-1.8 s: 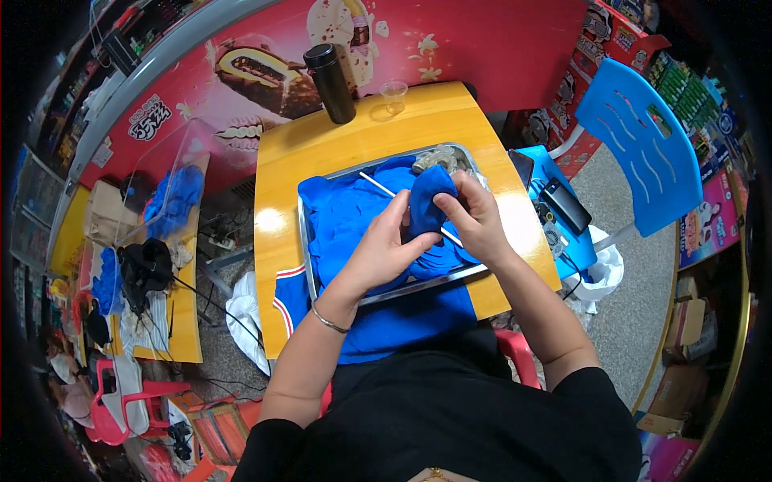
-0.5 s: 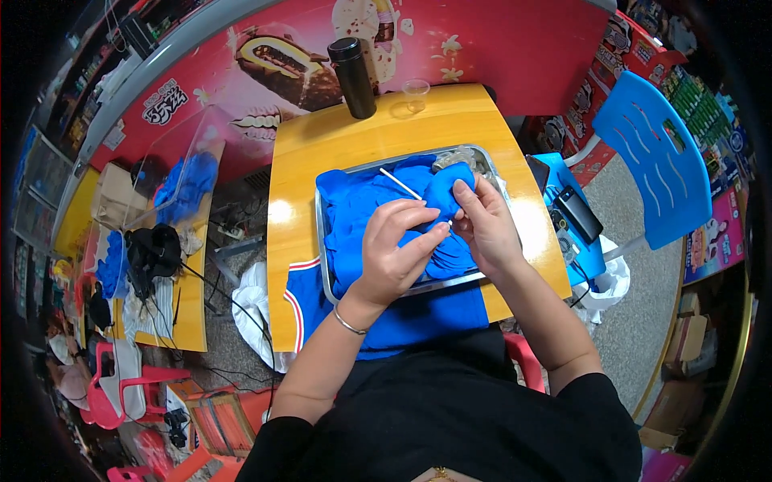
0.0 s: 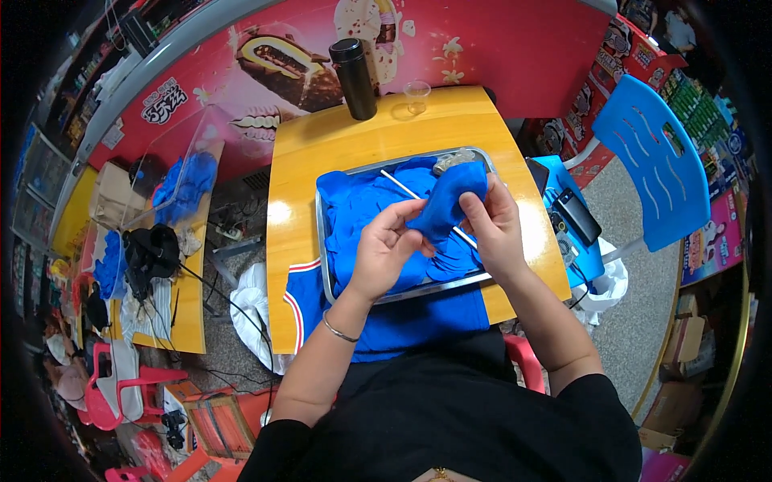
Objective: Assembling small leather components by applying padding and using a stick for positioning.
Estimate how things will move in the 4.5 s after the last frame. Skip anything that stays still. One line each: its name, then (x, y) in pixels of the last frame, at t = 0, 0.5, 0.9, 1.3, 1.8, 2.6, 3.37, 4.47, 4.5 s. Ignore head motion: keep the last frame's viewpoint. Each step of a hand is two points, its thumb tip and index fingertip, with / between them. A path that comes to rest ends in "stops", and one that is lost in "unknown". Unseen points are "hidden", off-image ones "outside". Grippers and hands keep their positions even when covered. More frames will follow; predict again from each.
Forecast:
blue fabric piece: (450, 199) (466, 210) (460, 205) (418, 253) (411, 268) (393, 277) (379, 265) (386, 254) (392, 256)
white stick: (428, 206) (428, 206) (428, 206) (428, 206) (428, 206) (427, 200) (433, 260) (429, 272) (426, 264)
left hand: (428, 238)/(427, 198) (443, 224)/(442, 208) (436, 227)/(432, 186) (425, 257)/(425, 233) (386, 237)/(404, 228) (370, 245)/(392, 239) (356, 236)/(370, 223) (365, 234)/(375, 220) (362, 233)/(374, 222)
right hand: (467, 189)/(466, 190) (462, 198)/(465, 183) (477, 168)/(464, 168) (432, 212)/(426, 228) (410, 227)/(415, 227) (448, 211)/(447, 201) (474, 267)/(472, 260) (438, 279)/(440, 280) (439, 276)/(442, 275)

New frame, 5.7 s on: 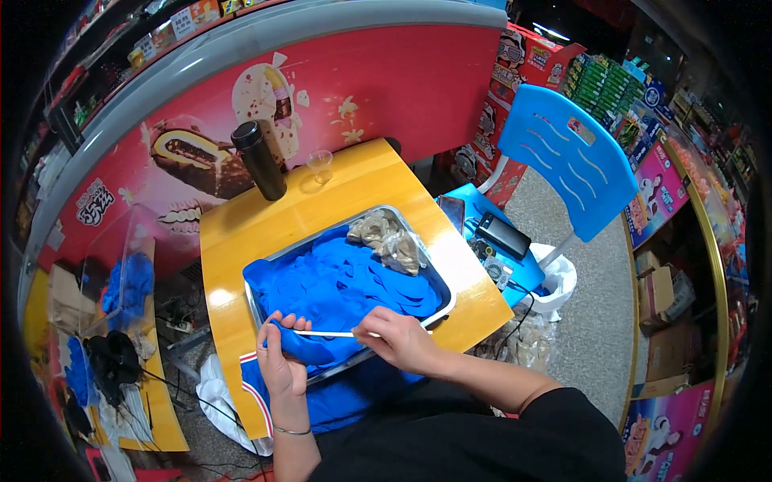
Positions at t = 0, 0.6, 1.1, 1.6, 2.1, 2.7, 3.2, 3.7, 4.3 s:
blue fabric piece: (304, 347) (300, 355) (297, 349) (295, 340) (318, 343) (362, 348) (564, 308) (536, 287) hidden
white stick: (335, 334) (338, 354) (353, 333) (356, 278) stops
left hand: (269, 323)/(279, 311) (267, 329)/(275, 316) (263, 330)/(270, 319) (266, 327)/(274, 318) (285, 328)/(290, 317) (299, 318)/(343, 292) (325, 297)/(348, 292) (302, 301)/(319, 294) (337, 302)/(337, 299)
right hand: (365, 338)/(365, 333) (348, 354)/(350, 351) (363, 339)/(362, 334) (302, 330)/(296, 315) (320, 329)/(327, 326) (375, 329)/(375, 321) (561, 301)/(565, 304) (542, 280)/(542, 288) (609, 276)/(603, 275)

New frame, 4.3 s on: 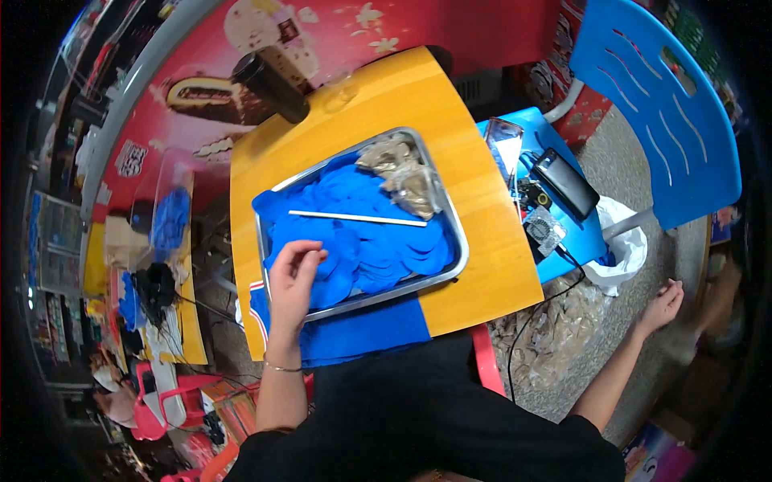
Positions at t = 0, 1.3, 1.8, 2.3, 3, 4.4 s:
blue fabric piece: hidden hidden (316, 288) (322, 291) (328, 295) (320, 267)
left hand: (318, 249)/(321, 244) (294, 281)/(297, 271) (311, 287)/(297, 268) (338, 297)/(319, 282) (344, 301)/(329, 298) (328, 268)/(322, 264)
right hand: (675, 280)/(670, 275) (314, 287)/(313, 263) (336, 288)/(342, 283) (331, 287)/(335, 271) (331, 301)/(338, 286) (333, 261)/(331, 250)

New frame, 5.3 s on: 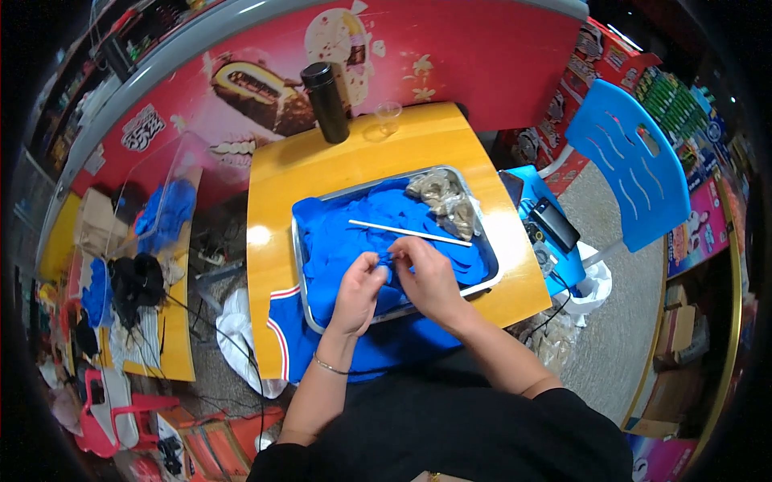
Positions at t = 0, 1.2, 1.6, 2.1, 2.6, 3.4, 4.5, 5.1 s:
blue fabric piece: (386, 260) (393, 268) (394, 269) (394, 264) (389, 270) (399, 260) (401, 261) (394, 247)
left hand: (388, 266)/(385, 259) (390, 266)/(390, 264) (387, 266)/(390, 256) (387, 265)/(383, 262) (389, 268)/(389, 259) (403, 258)/(399, 250) (398, 261)/(395, 257) (395, 254)/(388, 251)
right hand: (402, 256)/(401, 246) (405, 259)/(403, 247) (404, 263)/(402, 250) (408, 261)/(401, 250) (404, 266)/(397, 264) (407, 265)/(402, 261) (404, 272)/(402, 268) (403, 268)/(407, 262)

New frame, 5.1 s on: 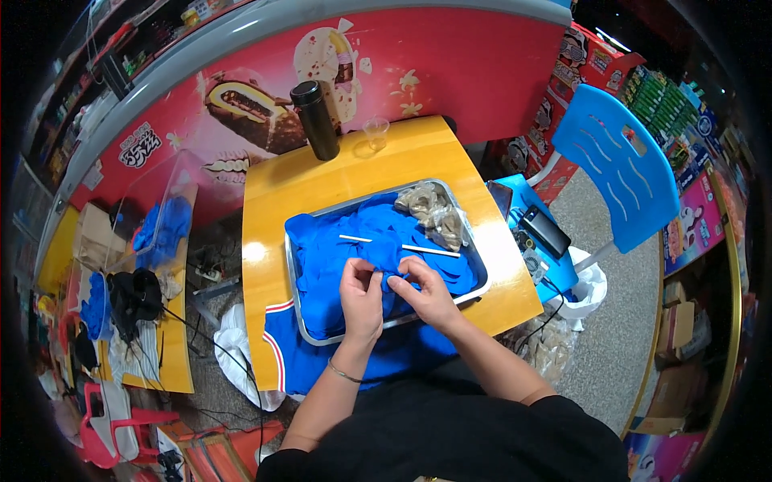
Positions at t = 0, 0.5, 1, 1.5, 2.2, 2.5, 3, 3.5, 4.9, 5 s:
blue fabric piece: (384, 259) (389, 262) (395, 268) (398, 280) (399, 289) (389, 273) (391, 280) (389, 284) (388, 304) (388, 308)
left hand: (385, 266)/(378, 264) (392, 268)/(388, 262) (404, 272)/(399, 271) (397, 281)/(390, 274) (393, 288)/(395, 288) (380, 271)/(384, 266) (369, 273)/(376, 260) (376, 278)/(372, 263) (381, 299)/(367, 291) (384, 311)/(372, 297)
right hand: (393, 280)/(397, 273) (402, 262)/(403, 257) (409, 266)/(409, 255) (413, 277)/(413, 267) (411, 273)/(411, 265) (410, 275)/(416, 263) (414, 272)/(417, 265) (407, 284)/(406, 273) (401, 296)/(394, 290) (398, 297)/(394, 289)

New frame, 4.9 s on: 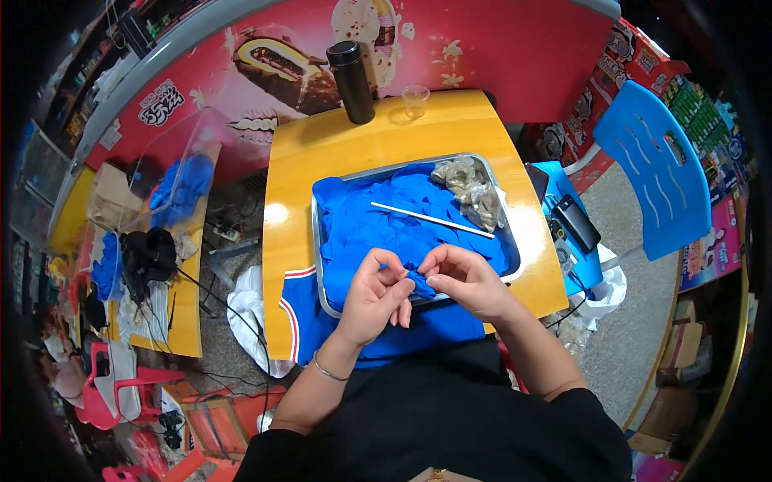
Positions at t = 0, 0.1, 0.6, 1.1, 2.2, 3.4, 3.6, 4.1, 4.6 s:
white stick: (432, 219) (432, 219) (432, 219) (432, 219) (443, 216) (439, 275) (434, 278) (430, 278) (438, 271)
blue fabric piece: (419, 281) (419, 285) (423, 272) (416, 280) (370, 256) (384, 284) (384, 285) (404, 262) (408, 260)
left hand: (412, 275)/(398, 264) (414, 288)/(402, 272) (424, 284)/(417, 277) (415, 287)/(417, 279) (354, 233)/(373, 220) (377, 234)/(386, 254) (373, 237)/(386, 250) (406, 281)/(401, 245) (416, 271)/(409, 260)
right hand: (434, 274)/(428, 266) (432, 275)/(427, 265) (433, 247)/(438, 241) (426, 243)/(432, 239) (444, 216)/(438, 206) (436, 274)/(423, 270) (434, 282)/(426, 274) (438, 280)/(430, 277) (443, 276)/(435, 270)

